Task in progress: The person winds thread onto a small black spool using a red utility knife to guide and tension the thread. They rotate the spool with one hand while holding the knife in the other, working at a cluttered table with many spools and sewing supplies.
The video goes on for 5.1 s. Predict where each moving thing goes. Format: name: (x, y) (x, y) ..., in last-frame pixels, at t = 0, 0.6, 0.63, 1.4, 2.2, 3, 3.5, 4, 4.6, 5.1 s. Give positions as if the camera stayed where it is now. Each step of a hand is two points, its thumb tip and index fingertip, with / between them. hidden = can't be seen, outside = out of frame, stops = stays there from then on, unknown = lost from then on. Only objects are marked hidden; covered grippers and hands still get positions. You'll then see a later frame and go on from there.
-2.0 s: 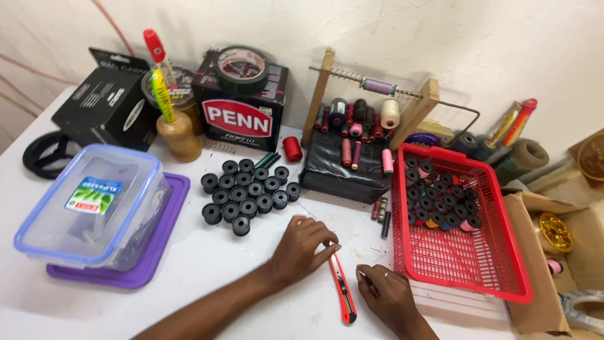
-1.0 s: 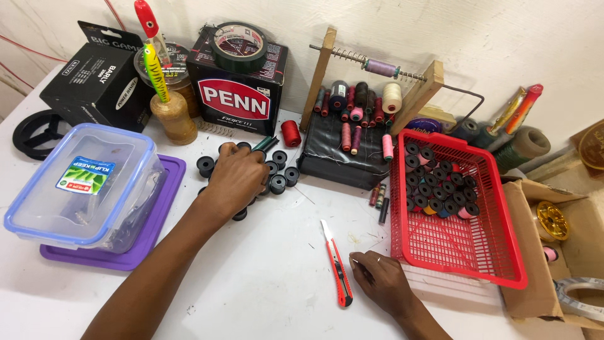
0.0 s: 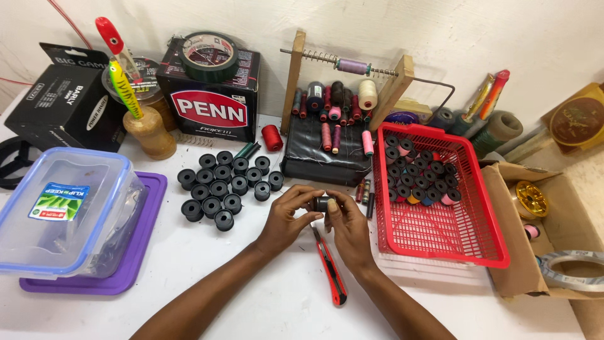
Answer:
small black plastic spool: (322, 204) (327, 205) (328, 204) (313, 189) (334, 187) (323, 173) (322, 174) (319, 170) (319, 169) (314, 165)
left hand: (322, 214)/(323, 190) (326, 215)/(326, 192) (326, 215)/(326, 192) (310, 193)/(308, 179) (332, 184)/(340, 172) (317, 168)/(323, 160) (312, 167)/(322, 159) (309, 158)/(322, 152) (309, 157)/(322, 152) (304, 153)/(316, 149)
right hand: (335, 204)/(328, 193) (347, 208)/(332, 193) (349, 209)/(332, 193) (339, 184)/(351, 182) (338, 206)/(334, 207) (363, 244)/(363, 248) (354, 240)/(364, 222) (330, 207)/(333, 200) (327, 207)/(331, 196) (327, 216)/(326, 214)

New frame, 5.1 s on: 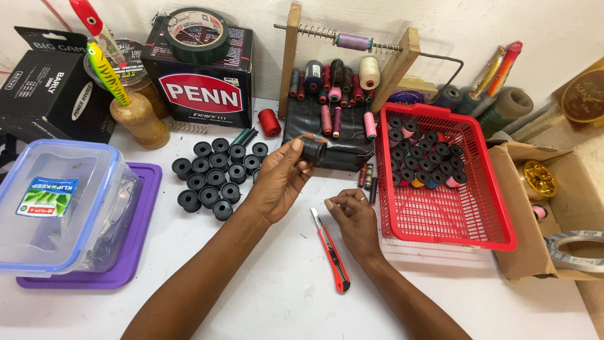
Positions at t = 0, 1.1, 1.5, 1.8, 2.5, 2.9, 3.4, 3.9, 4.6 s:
small black plastic spool: (313, 151) (339, 212) (339, 211) (340, 212) (341, 212) (338, 210) (341, 216) (342, 214) (344, 225)
left hand: (303, 139)/(315, 134) (334, 220)/(335, 204) (334, 224)/(332, 198) (335, 224)/(338, 202) (337, 225)/(341, 200) (332, 217)/(340, 200) (335, 215)/(343, 207) (335, 212)/(343, 208) (337, 218)/(345, 219)
right hand: (328, 203)/(327, 200) (337, 230)/(337, 230) (341, 226)/(340, 226) (342, 228)/(343, 230) (337, 230)/(343, 234) (337, 239)/(350, 230) (341, 232)/(340, 205) (340, 222)/(339, 205) (375, 236)/(346, 204)

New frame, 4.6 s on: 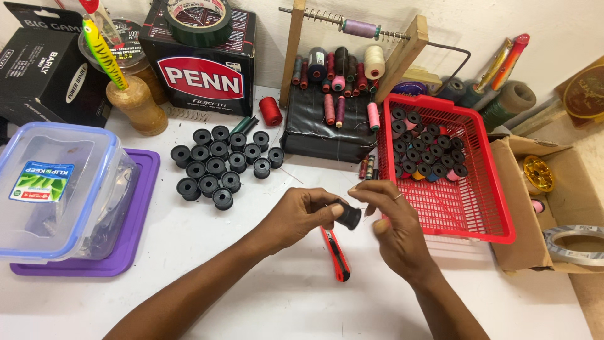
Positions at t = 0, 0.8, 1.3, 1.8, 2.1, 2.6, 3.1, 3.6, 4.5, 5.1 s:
small black plastic spool: (347, 215) (353, 223) (357, 224) (357, 229) (358, 226) (350, 225) (339, 219) (340, 221) (341, 220) (332, 215)
left hand: (341, 208)/(348, 210) (352, 231)/(350, 218) (356, 236)/(351, 225) (356, 242)/(351, 230) (356, 245)/(349, 227) (344, 221)/(336, 213) (331, 228)/(326, 218) (332, 226)/(329, 220) (333, 232)/(328, 228) (331, 225)/(323, 214)
right hand: (381, 226)/(351, 194) (389, 211)/(339, 214) (402, 200)/(344, 222) (384, 204)/(347, 230) (386, 191)/(347, 227) (376, 199)/(332, 220) (351, 225)/(353, 214) (336, 231)/(347, 224) (347, 205)/(334, 209) (331, 200)/(329, 204)

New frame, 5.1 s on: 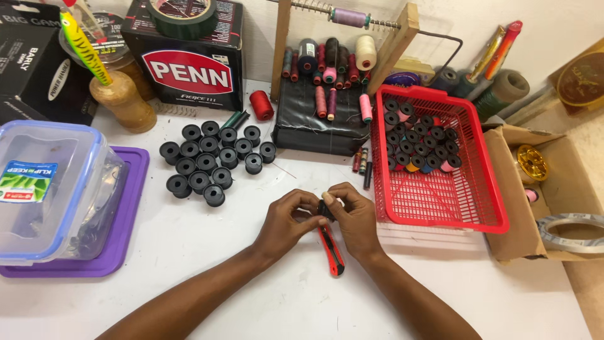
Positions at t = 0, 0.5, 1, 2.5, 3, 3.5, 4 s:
small black plastic spool: (327, 210) (328, 210) (327, 208) (327, 207) (323, 199) stops
right hand: (325, 194)/(324, 198) (323, 195)/(323, 197) (323, 195)/(322, 195) (323, 194)/(322, 194) (314, 184)/(314, 185) stops

